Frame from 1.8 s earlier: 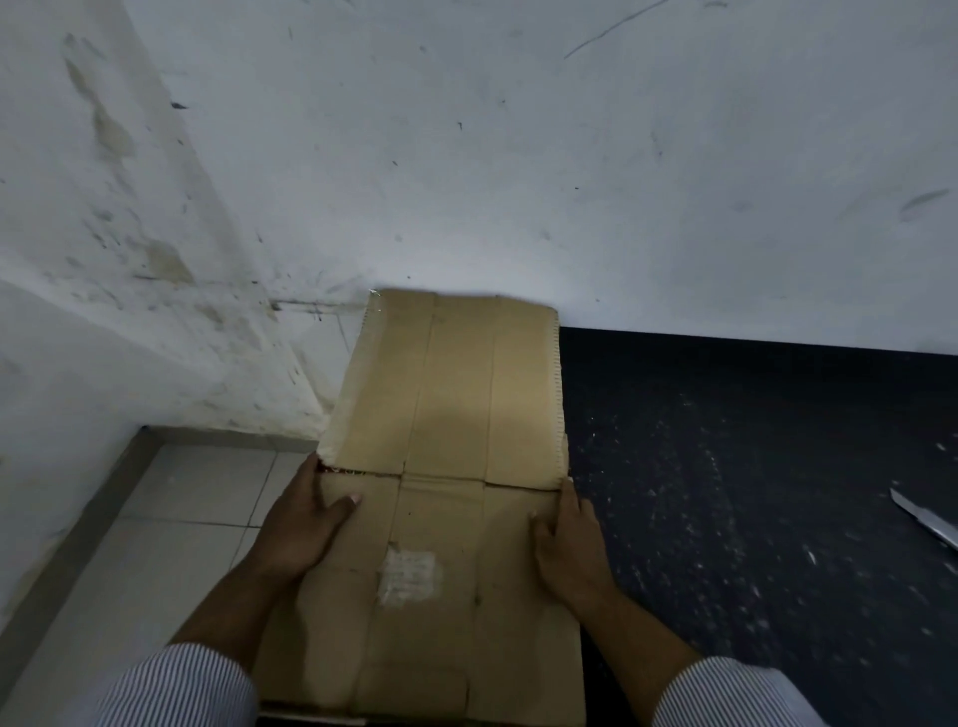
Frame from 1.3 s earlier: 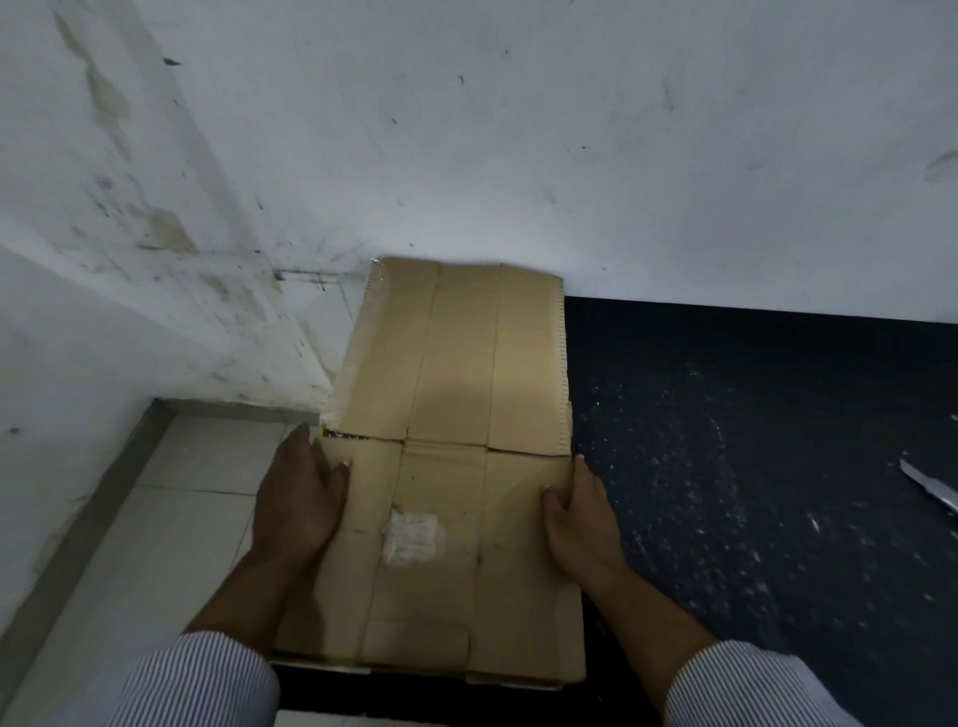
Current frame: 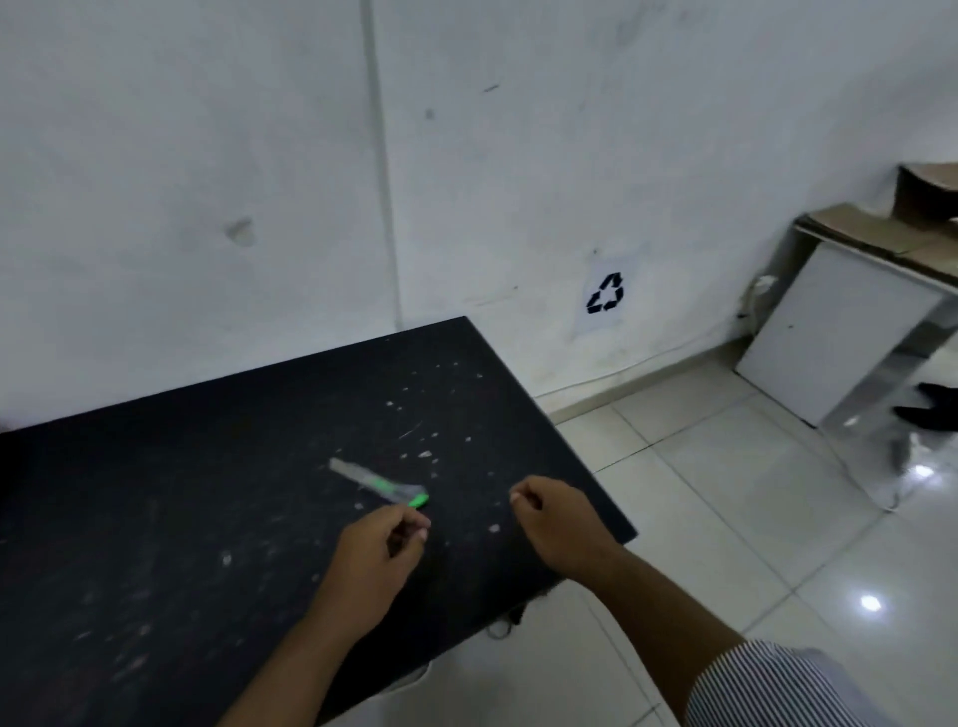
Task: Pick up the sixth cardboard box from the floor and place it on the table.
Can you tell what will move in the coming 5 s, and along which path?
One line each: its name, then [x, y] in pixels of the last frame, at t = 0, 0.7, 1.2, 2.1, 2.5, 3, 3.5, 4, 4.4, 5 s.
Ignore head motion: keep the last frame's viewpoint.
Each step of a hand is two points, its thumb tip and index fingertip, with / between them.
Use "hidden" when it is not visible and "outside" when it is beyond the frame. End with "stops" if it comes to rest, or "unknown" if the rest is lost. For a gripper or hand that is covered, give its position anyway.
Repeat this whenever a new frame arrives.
cardboard box with taped seam: hidden [555, 501] [555, 501] [545, 513] [571, 478] [621, 358] [657, 283] [572, 423] [394, 468] [234, 434]
left hand: [424, 539]/[432, 537] [613, 385]/[615, 402] [597, 453]/[594, 453] [564, 550]/[528, 551] [590, 513]/[552, 517] [648, 396]/[601, 395] [715, 324]/[645, 317] [662, 521]/[544, 515] [413, 573]/[327, 567] [220, 468]/[174, 508]
right hand: [517, 493]/[513, 509] [640, 379]/[633, 389] [629, 412]/[615, 409] [577, 518]/[567, 505] [604, 488]/[595, 473] [662, 374]/[651, 356] [707, 304]/[684, 288] [633, 405]/[595, 388] [464, 443]/[439, 418] [274, 433]/[292, 393]

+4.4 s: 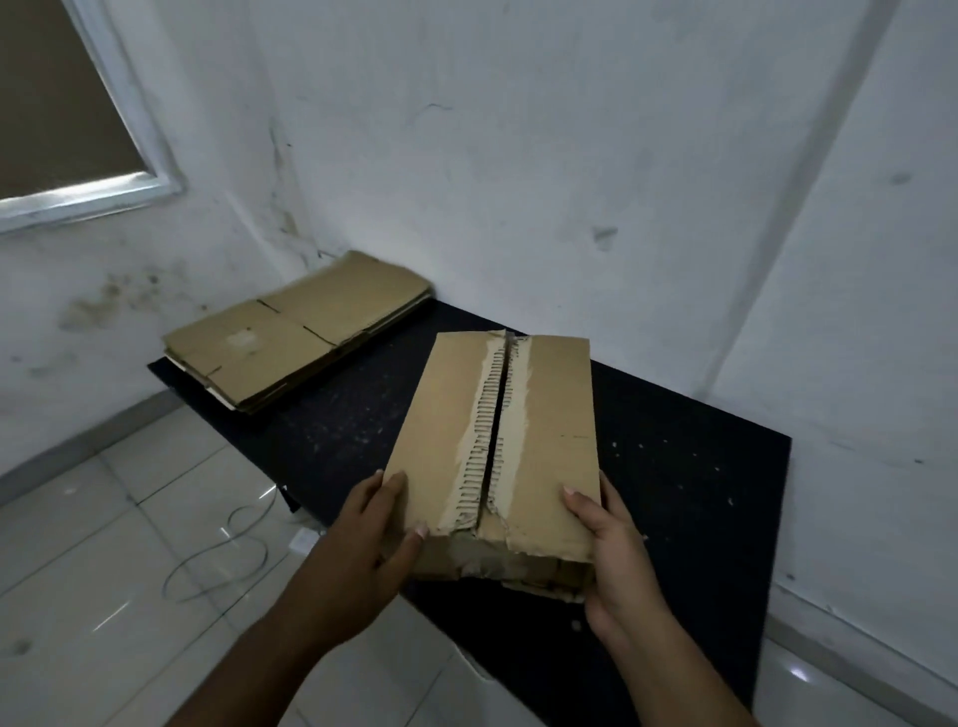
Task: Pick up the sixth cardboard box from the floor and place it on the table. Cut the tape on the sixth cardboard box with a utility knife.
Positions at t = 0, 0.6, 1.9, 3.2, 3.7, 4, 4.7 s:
cardboard box with taped seam: [497, 454] [464, 358] [409, 341] [430, 367] [426, 356] [431, 372] [433, 376]
green and grey utility knife: [538, 489] [538, 489] [538, 489] [544, 473] [461, 326] [457, 331] [466, 321]
left hand: [422, 518]/[398, 459] [432, 366]/[417, 376] [374, 307]/[382, 339] [391, 362]/[396, 339] [391, 356]/[399, 336] [438, 322]/[448, 303] [471, 300]/[470, 312]
right hand: [556, 490]/[574, 460] [471, 370]/[510, 358] [436, 364]/[457, 381] [531, 490]/[552, 483] [452, 330]/[453, 329] [447, 333]/[447, 336] [453, 328]/[481, 315]

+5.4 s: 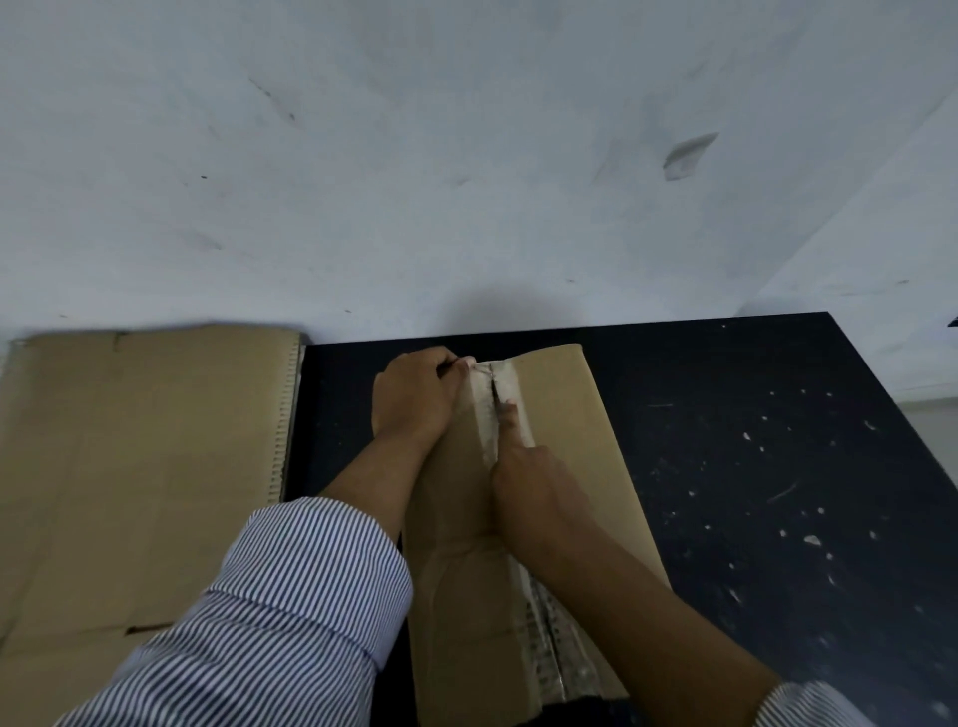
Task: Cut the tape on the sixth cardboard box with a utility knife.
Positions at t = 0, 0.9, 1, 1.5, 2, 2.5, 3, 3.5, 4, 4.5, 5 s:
cardboard box with taped seam: [516, 525] [527, 543] [530, 546] [526, 504] [532, 481] [539, 488] [541, 483] [549, 483] [547, 470] stops
green and grey utility knife: [500, 412] [533, 518] [538, 536] [580, 653] outside outside outside outside outside outside [727, 720]
left hand: [468, 354]/[462, 367] [548, 715]/[479, 525] outside/[479, 537] [532, 647]/[479, 485] [540, 597]/[484, 459] [550, 601]/[559, 528] [554, 582]/[565, 537] [565, 571]/[571, 537] [573, 548]/[576, 514] [571, 552]/[575, 520] [580, 520]/[568, 511]
right hand: [480, 463]/[510, 389] [544, 480]/[543, 492] [544, 482]/[555, 504] [577, 557]/[592, 586] [608, 680]/[593, 591] [626, 693]/[616, 604] [632, 690]/[619, 610] [642, 685]/[631, 614] [623, 692]/[633, 615] [643, 684]/[634, 610] [681, 660]/[671, 580]

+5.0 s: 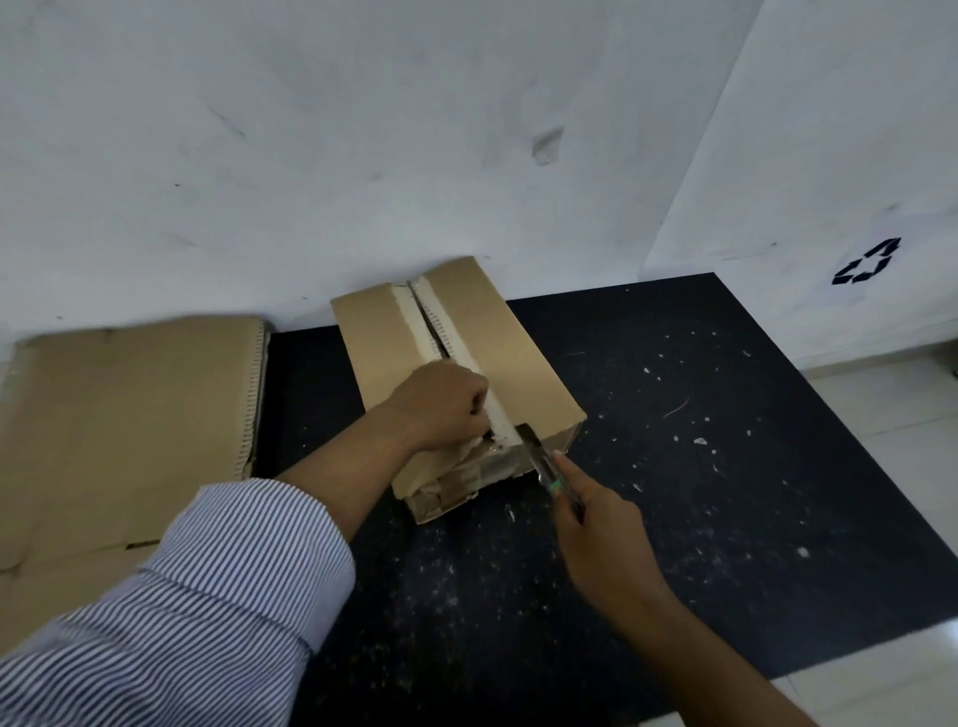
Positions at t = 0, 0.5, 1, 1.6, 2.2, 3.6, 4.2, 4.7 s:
cardboard box with taped seam: [455, 384] [453, 381] [453, 382] [460, 396] [443, 467] [469, 423] [506, 390] [504, 387]
green and grey utility knife: [551, 477] [553, 483] [518, 462] [630, 447] [553, 497] [556, 378] [573, 376] [614, 360]
left hand: [487, 416]/[477, 410] [486, 416]/[501, 397] [488, 409]/[509, 393] [488, 430]/[518, 411] [464, 472]/[460, 428] [594, 496]/[539, 422] [574, 454]/[555, 419] [553, 436]/[553, 419]
right hand: [558, 492]/[550, 441] [564, 492]/[554, 441] [548, 488]/[519, 427] [618, 460]/[617, 448] [522, 486]/[539, 504] [567, 389]/[545, 355] [590, 391]/[584, 350] [619, 383]/[609, 373]

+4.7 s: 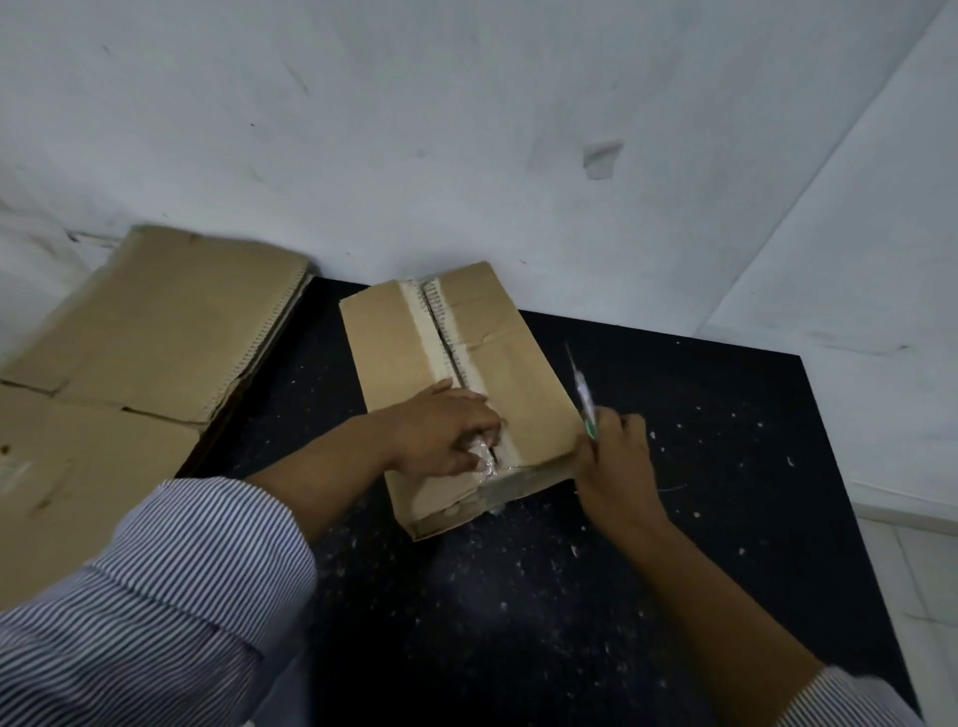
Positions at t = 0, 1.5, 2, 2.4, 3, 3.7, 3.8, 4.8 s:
green and grey utility knife: [587, 408] [530, 544] [533, 544] [531, 531] [578, 420] [567, 419] [570, 418] [559, 475]
left hand: [484, 459]/[493, 443] [491, 436]/[495, 433] [496, 437]/[501, 433] [498, 436]/[500, 433] [498, 445]/[499, 436] [507, 437]/[510, 389] [509, 443]/[515, 384] [501, 418]/[522, 398]
right hand: [579, 434]/[578, 419] [525, 507]/[505, 548] [529, 510]/[507, 551] [530, 498]/[505, 535] [569, 425]/[554, 425] [557, 416]/[563, 387] [557, 416]/[563, 388] [560, 478]/[556, 442]

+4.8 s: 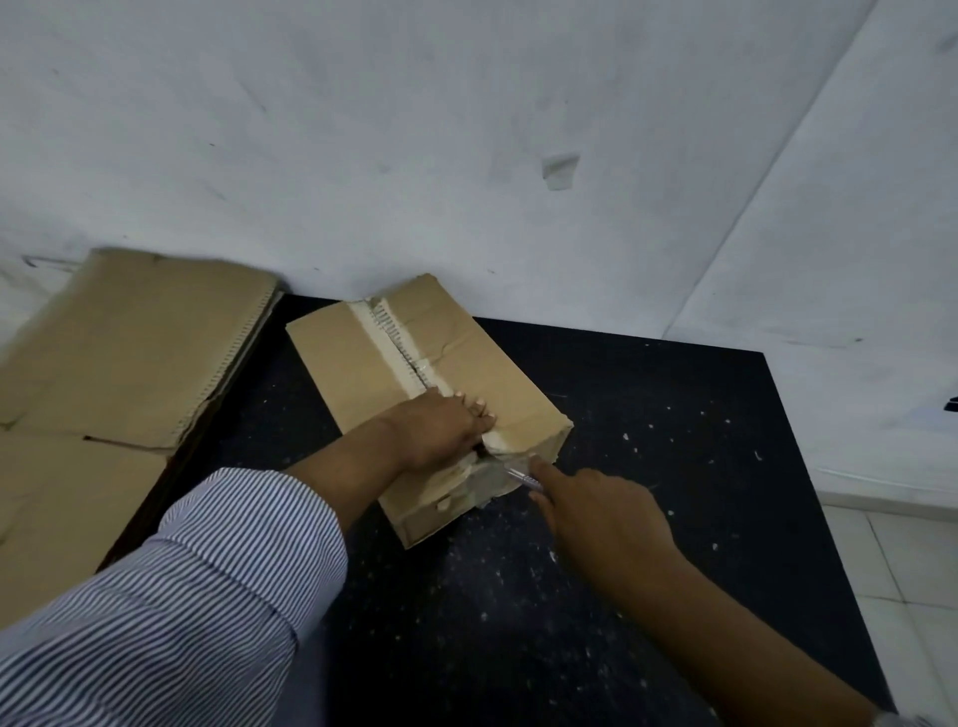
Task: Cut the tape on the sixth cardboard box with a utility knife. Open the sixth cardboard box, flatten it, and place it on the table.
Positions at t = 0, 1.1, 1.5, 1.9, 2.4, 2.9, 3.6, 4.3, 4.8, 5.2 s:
cardboard box with taped seam: [428, 405] [409, 425] [359, 444] [330, 465] [278, 474] [325, 471] [339, 473] [294, 484] [314, 507] [318, 500]
green and grey utility knife: [530, 481] [619, 555] stops
left hand: [474, 428]/[495, 406] [460, 496]/[380, 418] [356, 515]/[285, 432] [252, 482]/[261, 423] [115, 424]/[123, 416] [235, 478]/[232, 429] [264, 494]/[295, 461] [240, 507]/[260, 488] [220, 625]/[234, 597] [228, 595]/[225, 582]
right hand: [531, 484]/[527, 449] [482, 450]/[506, 409] [388, 535]/[432, 491] [299, 496]/[432, 439] [325, 473]/[376, 465] [468, 492]/[533, 442] [370, 532]/[386, 478] [230, 518]/[271, 560] [291, 646]/[322, 611] [312, 601]/[314, 596]

